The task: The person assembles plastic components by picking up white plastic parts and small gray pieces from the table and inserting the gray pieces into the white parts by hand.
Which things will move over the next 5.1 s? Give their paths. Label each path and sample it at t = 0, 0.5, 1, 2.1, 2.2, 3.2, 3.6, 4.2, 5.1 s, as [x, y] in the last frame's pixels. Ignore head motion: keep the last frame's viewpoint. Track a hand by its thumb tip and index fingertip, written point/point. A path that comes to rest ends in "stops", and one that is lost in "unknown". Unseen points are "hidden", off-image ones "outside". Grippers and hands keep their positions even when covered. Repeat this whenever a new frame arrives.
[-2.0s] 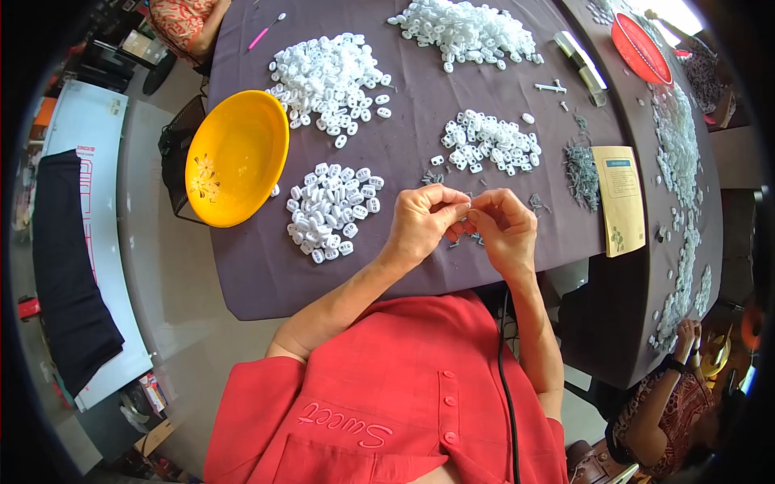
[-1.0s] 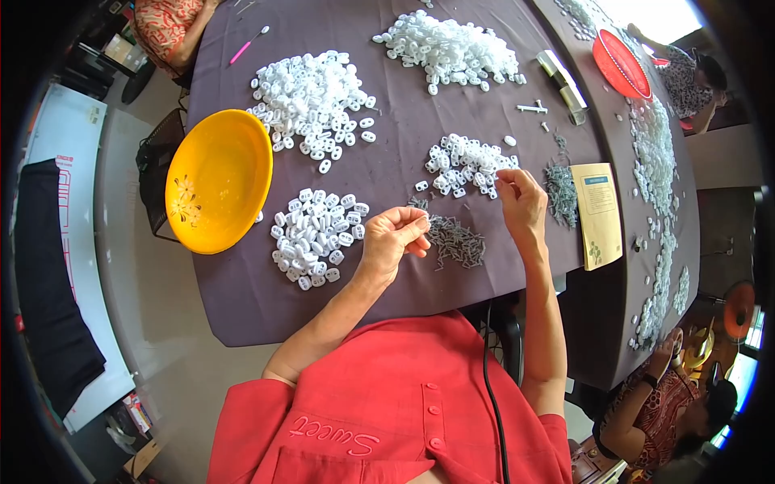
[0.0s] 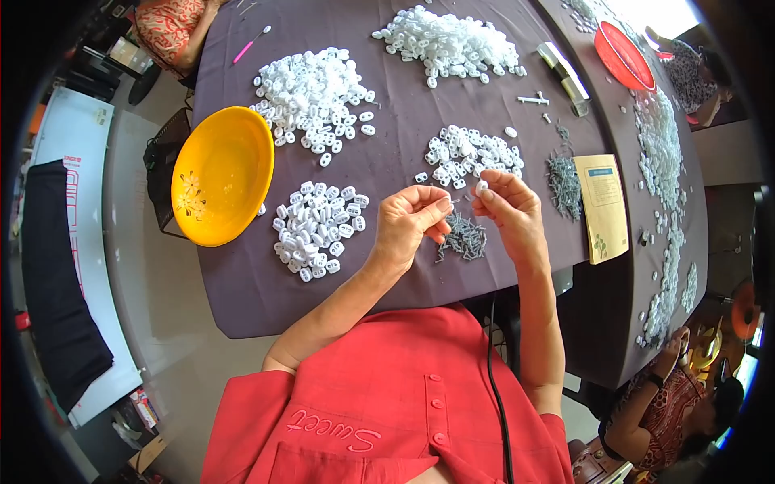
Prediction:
white oval plastic part: [482, 188] [481, 207] [471, 214] [470, 203] [469, 205] [469, 202] [466, 208] [455, 217] [450, 220]
white plastic half shell: [452, 203] [474, 213] hidden hidden hidden hidden hidden hidden hidden
left hand: [447, 199]/[448, 198] [464, 211]/[468, 208] [459, 211]/[461, 206] [457, 210]/[455, 205] [461, 210]/[458, 205] [455, 203]/[458, 203] [462, 206]/[466, 208] [443, 207]/[454, 210] [441, 208]/[449, 213]
right hand: [486, 188]/[483, 175] [484, 210]/[479, 193] [478, 217]/[478, 208] [478, 210]/[480, 198] [476, 212]/[479, 199] [468, 217]/[472, 196] [462, 220]/[466, 197] [449, 223]/[450, 201] [444, 228]/[447, 206]

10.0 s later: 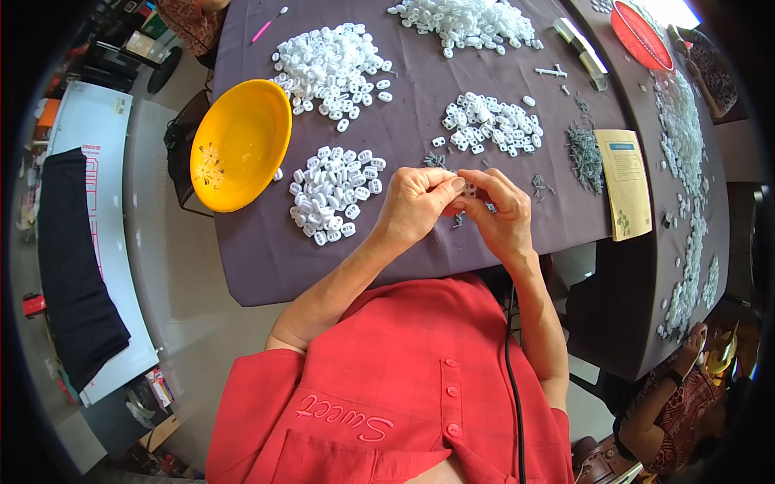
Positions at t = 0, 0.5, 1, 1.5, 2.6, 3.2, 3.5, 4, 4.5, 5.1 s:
white oval plastic part: [469, 190] [470, 188] [467, 191] [470, 192] [455, 187] [448, 187] [408, 202] [374, 200] stops
left hand: [461, 179]/[468, 188] [461, 178]/[468, 187] [460, 180]/[466, 189] [463, 181]/[468, 191] [446, 179]/[453, 189] [440, 178]/[447, 188] [406, 196]/[410, 204] [372, 195]/[367, 205] [352, 187]/[350, 191] [392, 192]/[384, 168]
right hand: [458, 200]/[464, 174] [459, 198]/[464, 171] [462, 198]/[464, 179] [467, 196]/[468, 181] [453, 199]/[453, 176] [446, 199]/[448, 178] [467, 194]/[467, 169] [461, 195]/[457, 182] [494, 181]/[491, 173] [522, 185]/[522, 179]

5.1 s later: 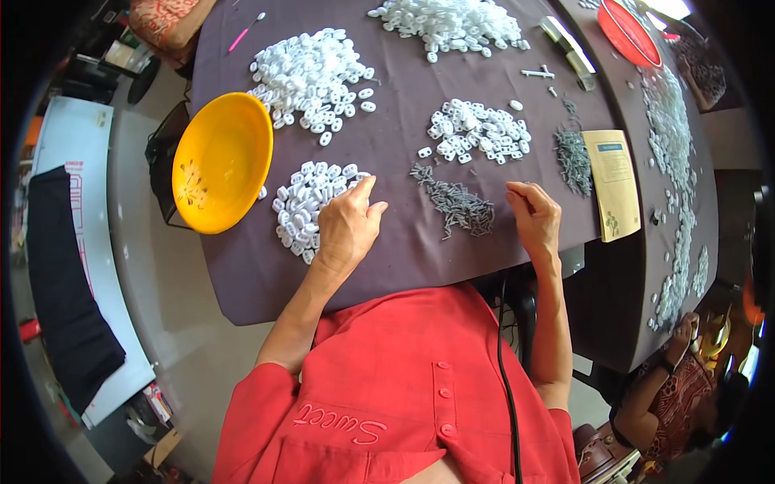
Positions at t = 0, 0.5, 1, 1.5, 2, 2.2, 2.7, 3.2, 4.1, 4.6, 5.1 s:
white oval plastic part: hidden hidden hidden [446, 152] [448, 156] [449, 157] [462, 172] [454, 180] stops
left hand: [381, 204]/[371, 181] [384, 195]/[381, 177] [443, 148]/[438, 141] [447, 155]/[442, 145] [447, 155]/[446, 150] [458, 164]/[459, 156] [458, 171]/[465, 167] [451, 179]/[454, 176] stops
right hand: [512, 193]/[512, 187] [476, 176]/[477, 173] [491, 181]/[493, 180] unknown

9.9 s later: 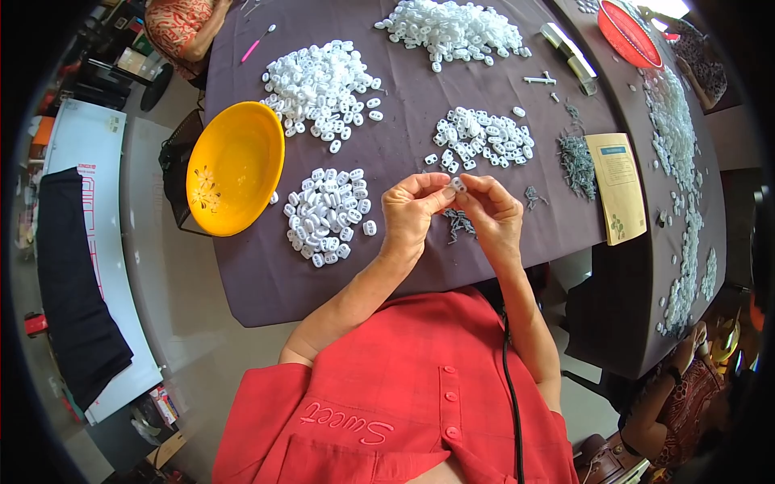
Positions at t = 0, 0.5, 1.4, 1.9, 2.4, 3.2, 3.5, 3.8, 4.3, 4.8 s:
white oval plastic part: [458, 184] [460, 191] [456, 200] [453, 203] [451, 204] [445, 206] [416, 205] [420, 206] [417, 204] [391, 216]
left hand: [448, 188]/[445, 181] [451, 185]/[453, 182] [445, 191]/[448, 188] [445, 194]/[447, 191] [444, 197]/[445, 196] [434, 197]/[434, 196] [409, 198]/[411, 196] [412, 199]/[415, 197] [410, 199]/[412, 195] [385, 210]/[384, 209]
right hand: [461, 193]/[462, 181] [462, 201]/[464, 180] [449, 207]/[451, 183] [449, 207]/[448, 189] [451, 205]/[451, 192] [445, 208]/[446, 194] [511, 195]/[508, 187] [473, 191]/[470, 187] [471, 189]/[471, 189] [477, 187]/[478, 183]

